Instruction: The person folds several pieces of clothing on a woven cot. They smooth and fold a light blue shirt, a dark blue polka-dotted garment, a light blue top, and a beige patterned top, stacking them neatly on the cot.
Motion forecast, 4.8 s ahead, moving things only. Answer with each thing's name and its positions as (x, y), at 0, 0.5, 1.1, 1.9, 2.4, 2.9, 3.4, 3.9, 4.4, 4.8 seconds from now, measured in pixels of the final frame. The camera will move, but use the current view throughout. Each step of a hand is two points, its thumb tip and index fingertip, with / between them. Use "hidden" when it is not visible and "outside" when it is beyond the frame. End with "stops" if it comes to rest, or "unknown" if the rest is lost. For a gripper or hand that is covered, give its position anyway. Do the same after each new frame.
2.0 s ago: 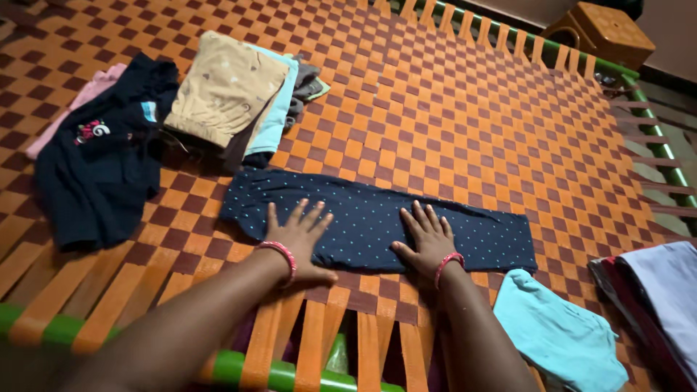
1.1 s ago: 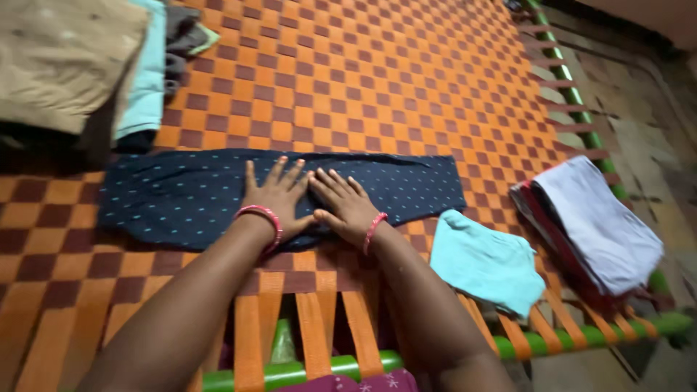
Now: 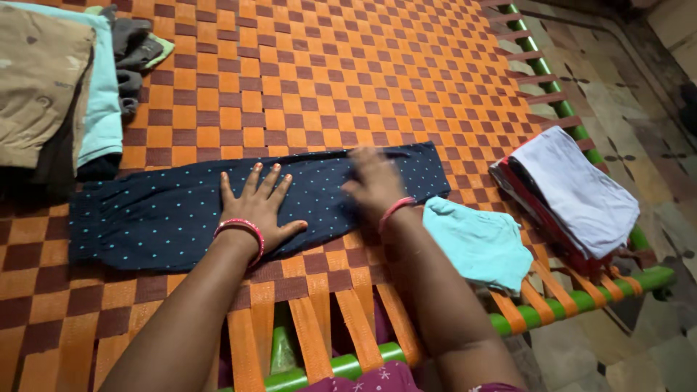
left hand: (307, 225)/(289, 174) (221, 218)/(185, 172) (251, 251)/(220, 198) (241, 258)/(201, 187) (296, 214)/(284, 172) (312, 219)/(292, 171) (311, 220)/(290, 172) (311, 221)/(291, 173) (312, 218)/(291, 167) (335, 215)/(332, 183)
right hand: (347, 188)/(359, 153) (324, 196)/(329, 159) (324, 197)/(330, 160) (325, 197)/(331, 160) (325, 197)/(330, 160) (374, 169)/(397, 143) (390, 170)/(409, 147) (353, 195)/(353, 164) (425, 187)/(441, 180) (448, 163)/(460, 161)

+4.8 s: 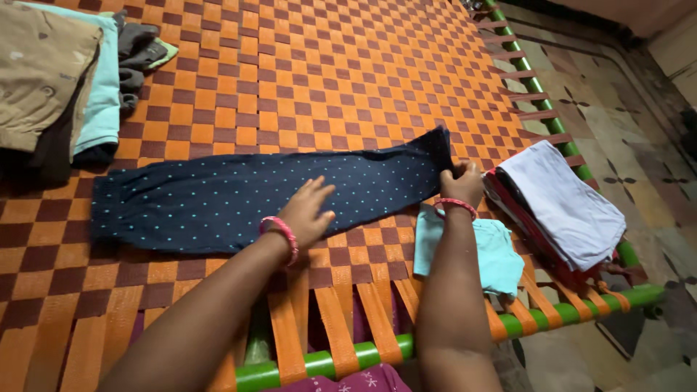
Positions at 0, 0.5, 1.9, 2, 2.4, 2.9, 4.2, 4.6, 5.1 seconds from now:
navy polka-dot pants: (285, 198) (251, 201) (240, 201) (241, 201) (242, 199) (309, 200) (257, 199) (266, 201) (260, 199)
left hand: (333, 213)/(331, 182) (310, 191)/(287, 159) (301, 214)/(302, 174) (299, 213)/(301, 175) (274, 185)/(283, 162) (277, 162)/(281, 154) (282, 223)/(270, 179) (289, 236)/(268, 178) (286, 248)/(265, 175)
right hand: (444, 168)/(456, 167) (366, 169)/(370, 161) (323, 192)/(334, 160) (335, 184)/(352, 155) (368, 192)/(385, 159) (409, 162)/(448, 125) (296, 217)/(287, 181) (305, 193)/(312, 161) (283, 217)/(279, 176)

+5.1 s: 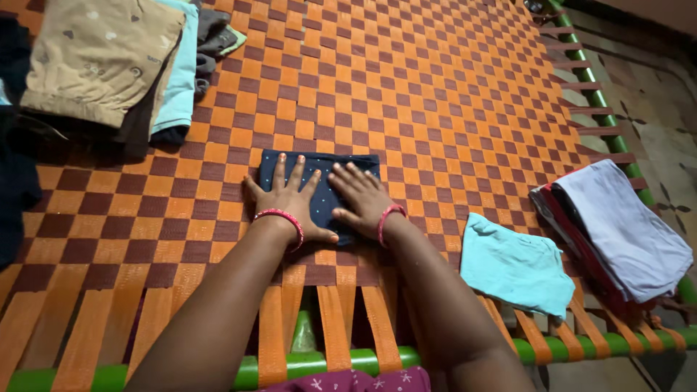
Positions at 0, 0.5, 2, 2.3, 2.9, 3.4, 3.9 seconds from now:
navy polka-dot pants: (320, 196) (328, 199) (343, 198) (364, 189) (442, 155) stops
light blue garment: (515, 267) (515, 267) (515, 267) (515, 267) (546, 276) (510, 262) (394, 250)
left hand: (334, 245)/(317, 171) (330, 244)/(314, 170) (338, 244)/(324, 178) (340, 226)/(324, 167) (325, 214)/(307, 176) (324, 213)/(306, 175) (361, 228)/(366, 193)
right hand: (330, 214)/(328, 173) (329, 231)/(327, 188) (359, 193)/(365, 162) (394, 182)/(403, 165) (490, 225)/(480, 207) (479, 222)/(467, 211) (392, 197)/(386, 185)

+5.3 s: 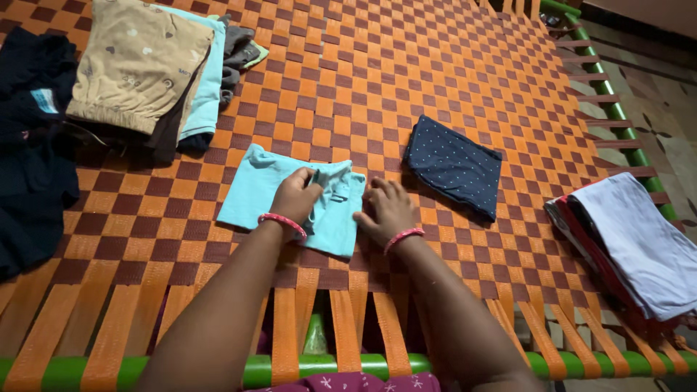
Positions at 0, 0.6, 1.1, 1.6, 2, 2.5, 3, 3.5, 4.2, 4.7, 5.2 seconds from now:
light blue garment: (292, 200) (334, 184) (326, 202) (305, 204) (310, 204) (306, 200) (304, 201) stops
left hand: (320, 190)/(323, 184) (274, 148)/(285, 135) (234, 170)/(215, 147) (259, 177)/(264, 161) (317, 237)/(312, 184) (313, 233)/(311, 183) (314, 231)/(309, 182) (316, 230)/(309, 183) (296, 208)/(294, 174) (215, 183)/(194, 172) (215, 171)/(206, 166)
right hand: (356, 216)/(368, 196) (408, 191)/(412, 178) (439, 206)/(453, 172) (401, 199)/(401, 176) (320, 215)/(322, 179) (321, 212)/(333, 179) (353, 202)/(371, 174) (391, 196)/(413, 171) (389, 200)/(413, 175) (298, 207)/(302, 170) (278, 202)/(275, 173)

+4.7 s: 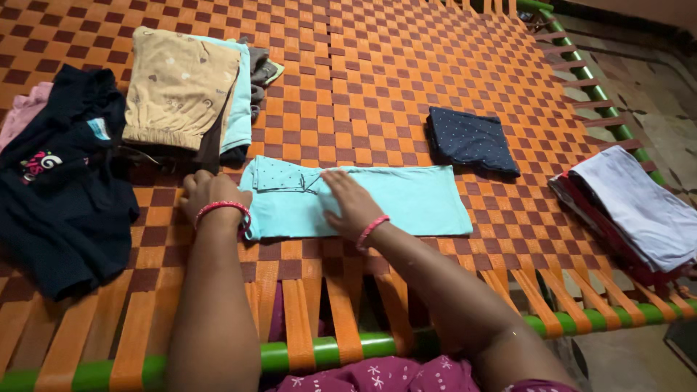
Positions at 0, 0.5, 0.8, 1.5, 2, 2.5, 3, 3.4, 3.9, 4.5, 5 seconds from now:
navy polka-dot pants: (470, 140) (470, 140) (470, 140) (470, 140) (470, 140) (470, 140) (470, 140) (470, 140) (470, 140) (466, 156) (472, 185)
light blue garment: (346, 201) (350, 201) (355, 200) (401, 188) (408, 202) (402, 205) (412, 205) (408, 206) (412, 206) (366, 210) (296, 192)
left hand: (249, 193)/(227, 186) (248, 182)/(238, 179) (261, 171)/(251, 164) (328, 175)/(330, 166) (358, 205)/(359, 194) (412, 231)/(398, 184) (419, 230)/(401, 183) (409, 229)/(400, 182) (418, 233)/(399, 180) (331, 197)/(315, 183) (349, 202)/(324, 167)
right hand: (327, 209)/(326, 174) (309, 206)/(303, 178) (312, 209)/(305, 183) (446, 169)/(434, 166) (442, 193)/(446, 170) (406, 205)/(408, 177) (433, 198)/(447, 172) (398, 221)/(401, 187) (428, 179)/(431, 166) (459, 176)/(454, 159) (545, 166)/(545, 151)

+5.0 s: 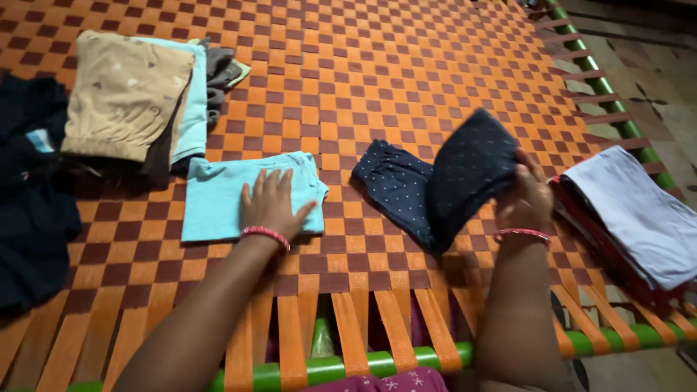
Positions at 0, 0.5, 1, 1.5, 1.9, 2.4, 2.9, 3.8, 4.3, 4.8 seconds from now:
navy polka-dot pants: (446, 187) (448, 194) (397, 184) (405, 182) (429, 186) (435, 180) (427, 153) (416, 199) (410, 202) (410, 204)
light blue garment: (253, 197) (244, 196) (244, 198) (243, 198) (245, 198) (242, 199) (245, 199) (270, 201) stops
left hand: (311, 206)/(285, 169) (317, 239)/(302, 192) (319, 236)/(303, 194) (317, 233)/(303, 192) (319, 237)/(304, 192) (317, 233)/(303, 193) (318, 233)/(305, 192) (332, 224)/(322, 197) (303, 191)/(302, 169) (312, 175)/(321, 169)
right hand: (520, 169)/(521, 152) (537, 176)/(546, 155) (417, 182)/(425, 153) (367, 208)/(367, 176) (425, 222)/(413, 196) (396, 198)/(389, 169) (483, 167)/(495, 126) (452, 207)/(482, 175) (446, 210)/(476, 175) (449, 209)/(481, 182)

